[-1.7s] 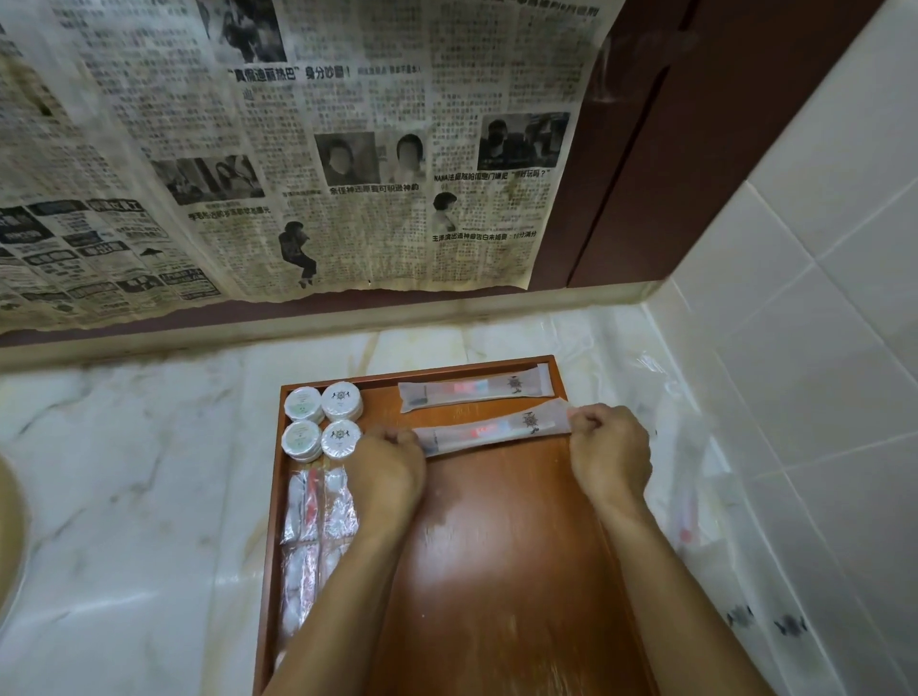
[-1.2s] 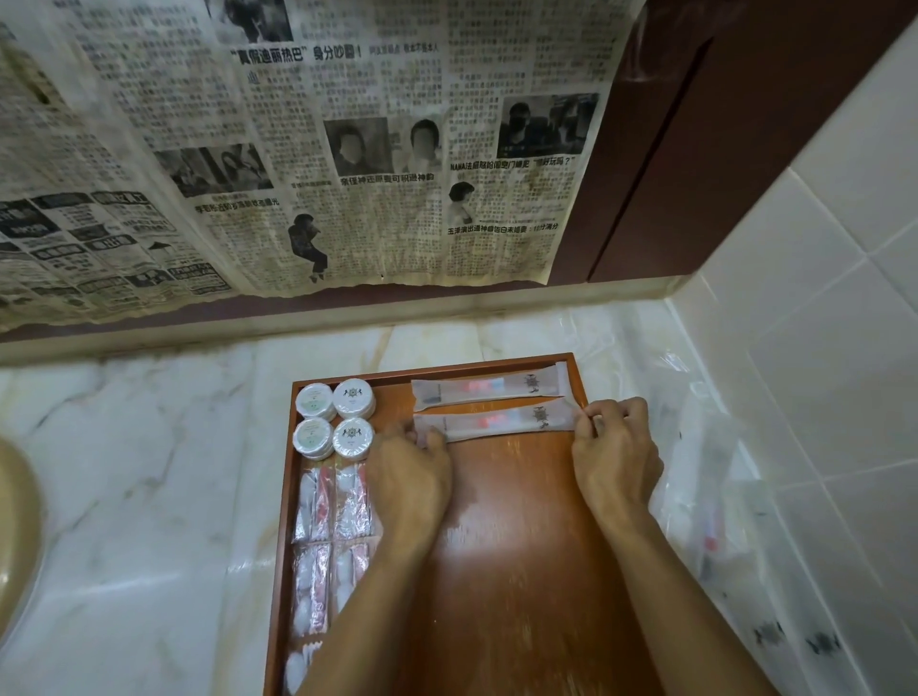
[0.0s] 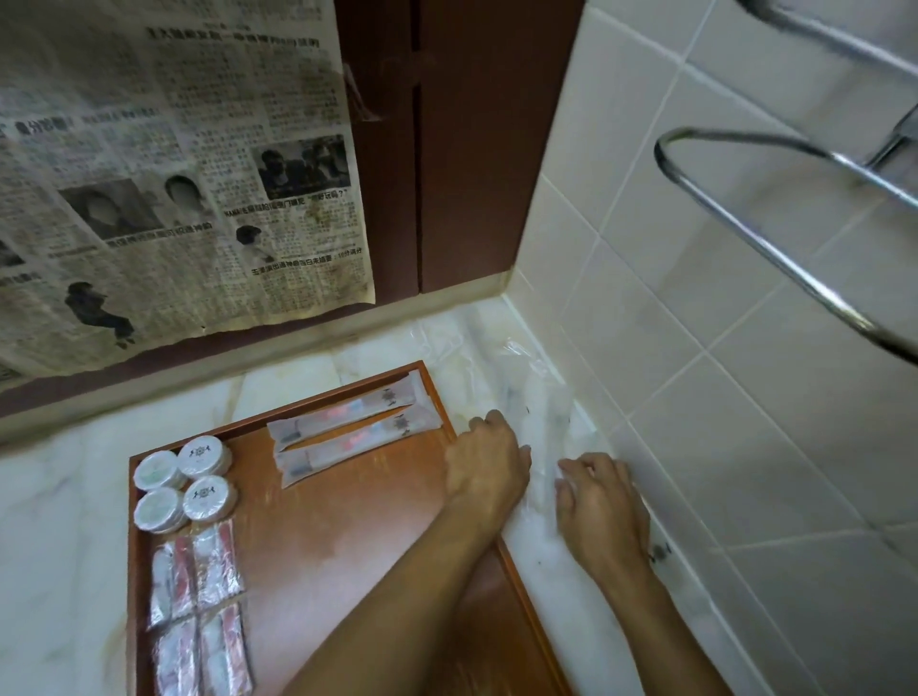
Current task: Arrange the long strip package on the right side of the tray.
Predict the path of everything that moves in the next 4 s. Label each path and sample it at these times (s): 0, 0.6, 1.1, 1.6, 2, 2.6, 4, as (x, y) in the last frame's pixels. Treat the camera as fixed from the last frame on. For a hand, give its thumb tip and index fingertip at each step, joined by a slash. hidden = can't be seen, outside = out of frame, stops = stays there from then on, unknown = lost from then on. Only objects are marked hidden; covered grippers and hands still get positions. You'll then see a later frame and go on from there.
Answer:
frosted toothbrush packet: (518, 445) (467, 419) (343, 494) (356, 495) (361, 508) (365, 505) (361, 485)
left hand: (525, 437)/(495, 422) (457, 437)/(467, 459) (333, 496)/(362, 507) (325, 548)/(305, 516) (318, 541)/(302, 548) (306, 530)/(300, 536) (272, 517)/(276, 529)
right hand: (565, 492)/(568, 474) (534, 421)/(527, 413) (409, 420)/(406, 429) (420, 446)/(417, 447) (426, 462)/(420, 468) (425, 462)/(419, 471) (448, 445)/(444, 450)

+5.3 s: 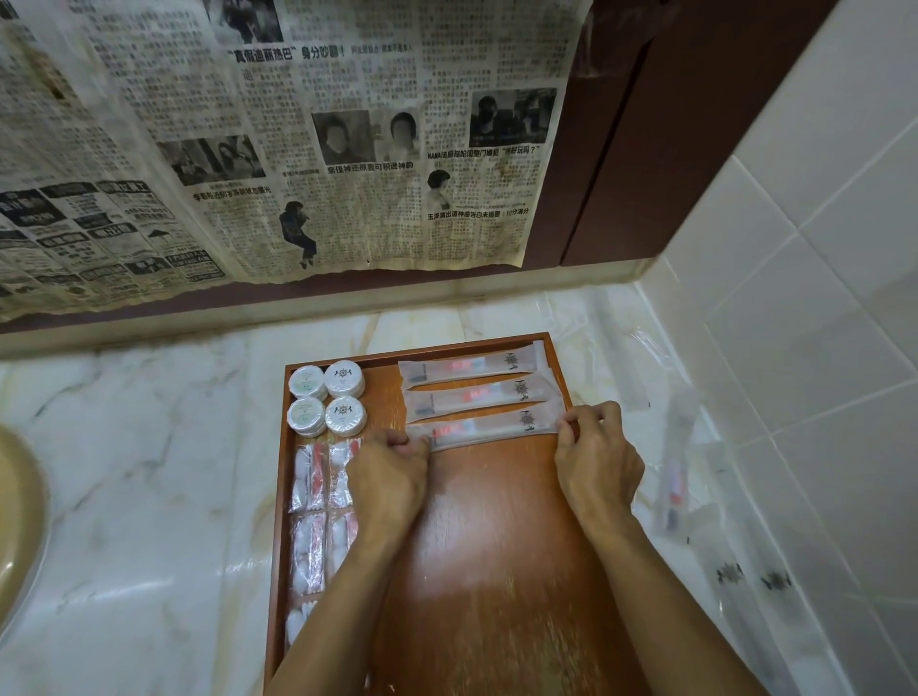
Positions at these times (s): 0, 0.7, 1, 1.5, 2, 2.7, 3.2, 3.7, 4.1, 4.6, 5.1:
frosted toothbrush packet: (676, 462) (676, 462) (676, 462) (674, 427) (520, 482) (493, 471) (488, 474) (491, 474) (490, 466) stops
left hand: (421, 432)/(408, 439) (552, 441)/(540, 444) (705, 461)/(665, 447) (681, 429)/(666, 439) (534, 491)/(536, 480) (406, 473)/(417, 478) (390, 469)/(405, 488) (398, 475)/(411, 490) (421, 480)/(419, 484) (423, 467)/(410, 468) (421, 464)/(406, 469)
right hand: (566, 426)/(572, 424) (670, 495)/(676, 489) (733, 571)/(728, 562) (712, 557)/(717, 543) (580, 403)/(562, 404) (568, 436)/(565, 439) (559, 455)/(560, 460) (589, 450)/(580, 449) (584, 444)/(579, 443) (581, 454)/(580, 456) (574, 454)/(577, 449)

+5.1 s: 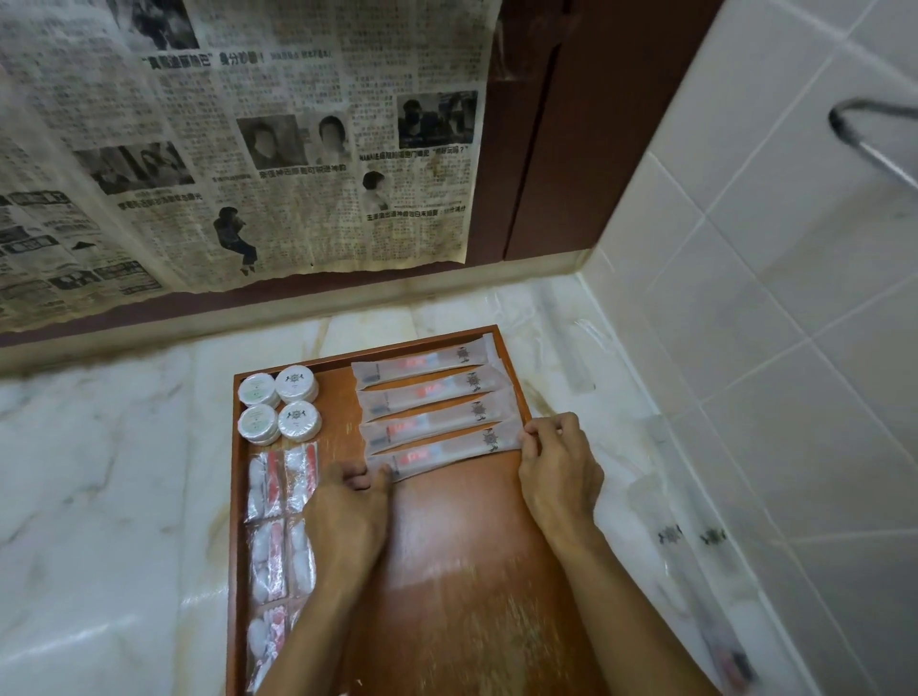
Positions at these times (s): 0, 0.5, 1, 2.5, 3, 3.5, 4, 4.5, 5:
frosted toothbrush packet: (691, 577) (691, 577) (691, 577) (485, 481) (480, 483) (468, 491) (470, 491) (459, 496) (459, 493)
left hand: (380, 460)/(366, 466) (376, 485)/(367, 484) (398, 522)/(389, 531) (392, 506)/(430, 518) (408, 517)/(403, 511) (413, 516)/(385, 493) (367, 495)/(373, 494) (353, 506)/(370, 510) (353, 510)/(365, 515)
right hand: (528, 438)/(531, 434) (635, 516)/(652, 500) (685, 558)/(685, 534) (493, 482)/(490, 454) (487, 496)/(488, 477) (490, 493)/(491, 492) (500, 495)/(495, 481) (524, 484)/(512, 484) (552, 472)/(541, 466)

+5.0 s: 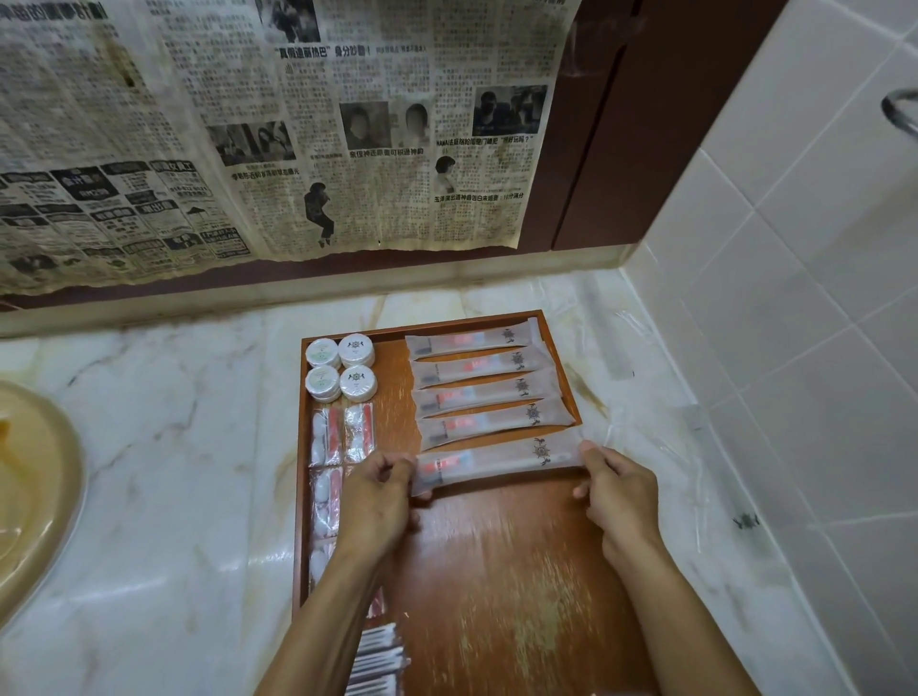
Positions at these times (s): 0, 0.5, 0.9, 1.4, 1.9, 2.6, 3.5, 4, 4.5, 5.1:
frosted white comb packet: (724, 479) (724, 479) (724, 479) (724, 479) (724, 479) (724, 479) (663, 439) (519, 458) (530, 461) (494, 462)
left hand: (407, 461)/(417, 467) (407, 462)/(417, 469) (445, 466)/(427, 468) (439, 463)/(428, 466) (439, 463)/(423, 476) (494, 523)/(486, 502) (545, 479)/(538, 466) (512, 465)/(509, 467) (476, 478)/(477, 491) (490, 452)/(503, 466)
right hand: (591, 442)/(580, 437) (586, 439)/(582, 443) (588, 441)/(587, 440) (582, 442)/(584, 439) (598, 444)/(602, 441) (741, 541)/(736, 514) (685, 466)/(673, 458) (527, 484)/(519, 475) (586, 432)/(569, 428) (543, 503)/(534, 491)

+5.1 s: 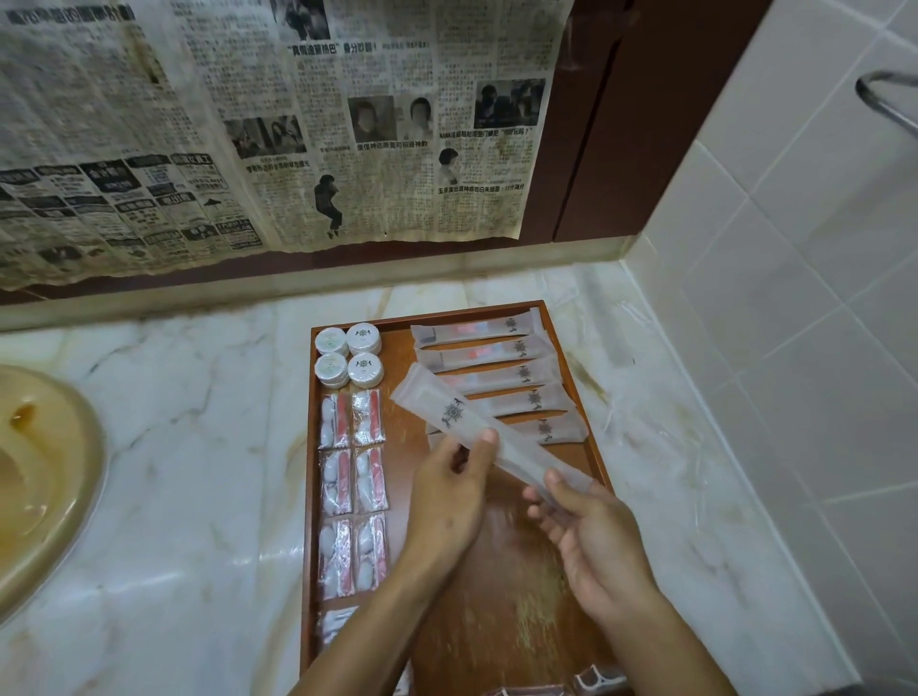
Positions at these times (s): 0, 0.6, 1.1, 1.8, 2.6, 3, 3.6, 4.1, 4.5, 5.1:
frosted white comb packet: (495, 439) (511, 488) (512, 490) (511, 479) stops
frosted white comb packet: (608, 314) (608, 314) (608, 314) (608, 314) (608, 314) (608, 314) (621, 312) (523, 377) (499, 466) (528, 565)
left hand: (491, 428)/(504, 441) (500, 488)/(494, 499) (446, 489)/(441, 491) (451, 473)/(423, 471) (453, 471)/(428, 478) (448, 466)/(423, 475) (449, 443)/(424, 468) (525, 373)/(529, 384) (508, 466)/(496, 483) (465, 594)/(468, 587)
right hand: (542, 477)/(534, 467) (562, 441)/(562, 430) (601, 459)/(595, 463) (592, 473)/(590, 447) (585, 452)/(595, 441) (612, 342)/(626, 334) (648, 343)/(644, 349) (533, 431)/(516, 433) (545, 407)/(541, 402) (606, 504)/(586, 500)

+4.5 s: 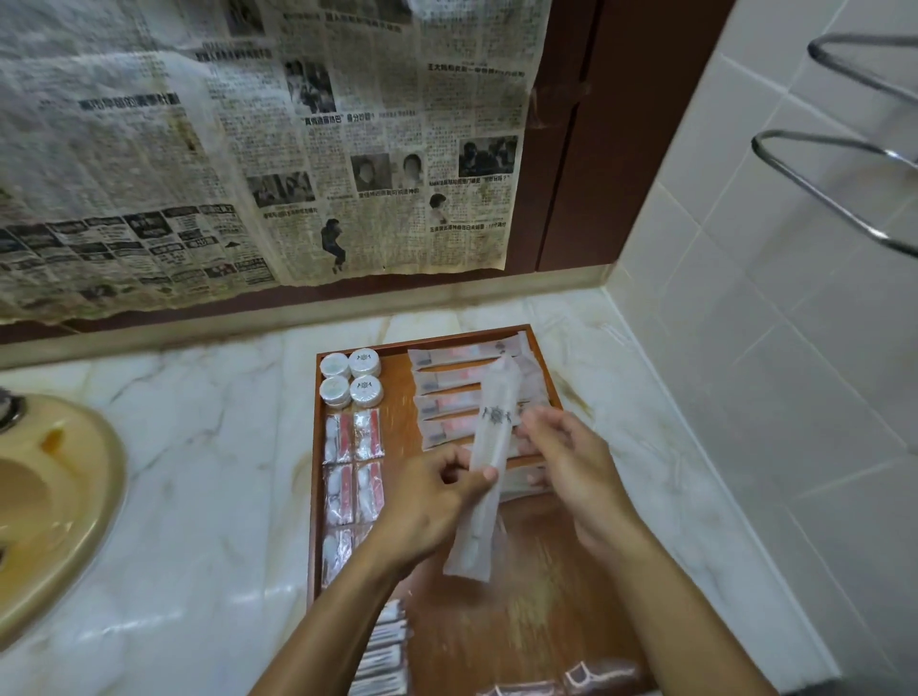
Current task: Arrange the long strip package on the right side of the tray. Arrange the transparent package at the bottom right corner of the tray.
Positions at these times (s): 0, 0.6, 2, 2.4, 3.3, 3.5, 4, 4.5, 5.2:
frosted white comb packet: (485, 466) (516, 563) (516, 520) stops
floss pick in clear wrapper: (519, 695) (519, 695) (519, 695) (519, 695) (519, 695) (521, 695) (515, 688) (493, 574) (494, 565)
floss pick in clear wrapper: (601, 674) (601, 674) (601, 674) (601, 674) (601, 674) (599, 675) (593, 637) (567, 562) (563, 554)
left hand: (493, 467)/(483, 483) (458, 591)/(461, 586) (444, 524)/(440, 536) (447, 522)/(439, 537) (504, 667)/(499, 655) (509, 684)/(500, 662) (496, 666)/(499, 667) (476, 554)/(484, 544) (483, 604)/(486, 577)
right hand: (524, 413)/(522, 410) (588, 506)/(570, 503) (588, 505)/(598, 504) (588, 501)/(596, 499) (584, 646)/(575, 633) (595, 671)/(584, 664) (564, 627)/(575, 628) (551, 551)/(542, 551) (577, 578)/(560, 559)

